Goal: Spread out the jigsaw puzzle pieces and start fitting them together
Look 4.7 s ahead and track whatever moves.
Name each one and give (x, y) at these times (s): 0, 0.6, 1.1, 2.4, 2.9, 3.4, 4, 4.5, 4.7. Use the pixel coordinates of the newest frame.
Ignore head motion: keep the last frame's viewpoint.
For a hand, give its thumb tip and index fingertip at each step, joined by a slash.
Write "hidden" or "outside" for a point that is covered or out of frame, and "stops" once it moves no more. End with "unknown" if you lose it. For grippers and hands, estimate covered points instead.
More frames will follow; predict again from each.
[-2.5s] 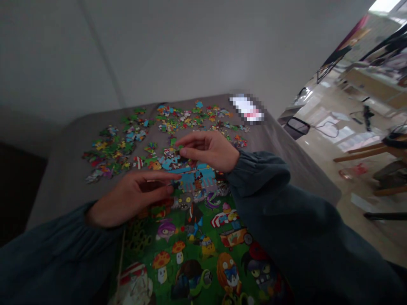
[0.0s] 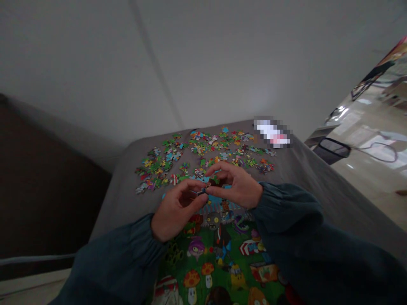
dark interlocked jigsaw pieces: (205, 191) (208, 192) (207, 190) (202, 190) (203, 189) (203, 184) (206, 172) (200, 186) (199, 189)
green jigsaw piece: hidden hidden hidden hidden hidden (150, 168) (166, 165) (194, 194) (194, 196)
left hand: (208, 197)/(206, 190) (208, 197)/(206, 197) (208, 198)/(206, 196) (130, 172)/(139, 157) (136, 166)/(142, 161) (156, 169)/(152, 166) (168, 162)/(166, 160) (216, 204)/(203, 213) (216, 203)/(202, 221)
right hand: (206, 193)/(206, 178) (206, 195)/(203, 190) (206, 196)/(202, 189) (206, 187)/(203, 176) (207, 186)/(203, 175) (206, 182)/(205, 171) (206, 174)/(212, 169) (199, 191)/(207, 181) (198, 192)/(207, 184)

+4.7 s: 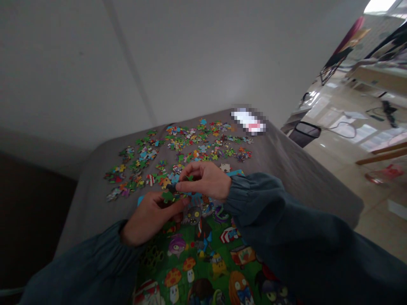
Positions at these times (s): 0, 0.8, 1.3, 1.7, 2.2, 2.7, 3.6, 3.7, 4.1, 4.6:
dark interlocked jigsaw pieces: (172, 188) (175, 189) (176, 187) (174, 183) (175, 183) (165, 191) stops
green jigsaw piece: (168, 197) (171, 197) hidden hidden hidden hidden hidden hidden (188, 201) (188, 206)
left hand: (191, 200)/(178, 220) (194, 202)/(186, 211) (182, 192)/(177, 193) (180, 188)/(174, 187) (182, 189)/(176, 187) (173, 195)/(167, 197) (172, 193)/(167, 194) stops
right hand: (171, 192)/(181, 183) (173, 196)/(183, 183) (176, 191)/(181, 181) (183, 185)/(177, 176) (182, 185)/(179, 179) (182, 203)/(178, 197) (184, 204)/(182, 199) (184, 204)/(181, 197) (185, 223)/(179, 197) (191, 223)/(174, 197)

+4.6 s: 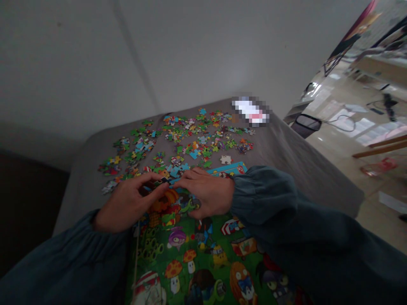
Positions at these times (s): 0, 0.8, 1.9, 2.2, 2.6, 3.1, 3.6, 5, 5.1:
dark interlocked jigsaw pieces: (160, 182) (164, 176) (170, 183) (171, 185) (170, 186) (168, 186) (170, 185) (167, 181) (168, 181)
green jigsaw piece: (187, 199) (181, 178) (180, 174) (179, 175) (180, 178) (180, 179) (179, 179) stops
left hand: (171, 185)/(166, 186) (173, 179)/(172, 174) (181, 187)/(176, 177) (182, 191)/(177, 177) (179, 192)/(177, 190) (174, 190)/(176, 190) (175, 190)/(171, 189) (170, 185)/(166, 188) (170, 183)/(167, 185)
right hand: (190, 215)/(172, 189) (185, 192)/(162, 160) (180, 184)/(172, 165) (181, 184)/(172, 165) (183, 184)/(171, 170) (182, 184)/(170, 173) (181, 184)/(171, 176) (172, 184)/(170, 183) (172, 183)/(175, 185)

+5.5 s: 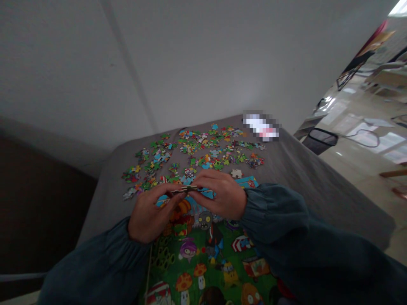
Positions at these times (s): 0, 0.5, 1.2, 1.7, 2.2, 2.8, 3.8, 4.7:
green and brown jigsaw piece: hidden hidden (139, 166) (171, 169) (177, 177) (185, 181) stops
left hand: (184, 193)/(185, 192) (144, 162)/(150, 161) (142, 166)/(132, 163) (183, 175)/(175, 169) (183, 180)/(181, 177) (186, 181)/(188, 176) (187, 185)/(188, 178) (190, 190)/(184, 179)
right hand: (189, 192)/(189, 193) (190, 188)/(194, 191) (193, 189)/(202, 192) (192, 189)/(202, 191) (191, 195)/(204, 196) stops

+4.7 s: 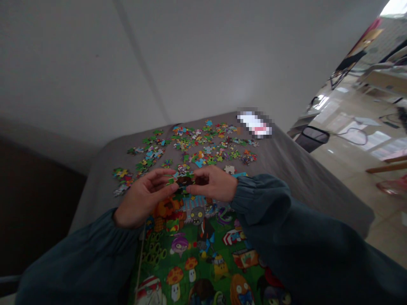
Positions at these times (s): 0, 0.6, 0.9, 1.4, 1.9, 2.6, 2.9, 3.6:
dark interlocked jigsaw pieces: (182, 184) (183, 183) (182, 181) (182, 179) (181, 180) (178, 205) (174, 210) (169, 245)
left hand: (181, 186)/(176, 175) (180, 185)/(169, 165) (182, 184)/(172, 168) (179, 183)/(173, 169) (179, 186)/(175, 174) (171, 206)/(181, 202) (166, 212)/(174, 207) (138, 257)/(157, 243)
right hand: (183, 191)/(197, 191) (182, 191)/(198, 190) (181, 189)/(195, 190) (182, 187)/(190, 188) (184, 184)/(190, 186) (177, 205)/(176, 201) (176, 208)/(178, 206) (174, 247)/(174, 246)

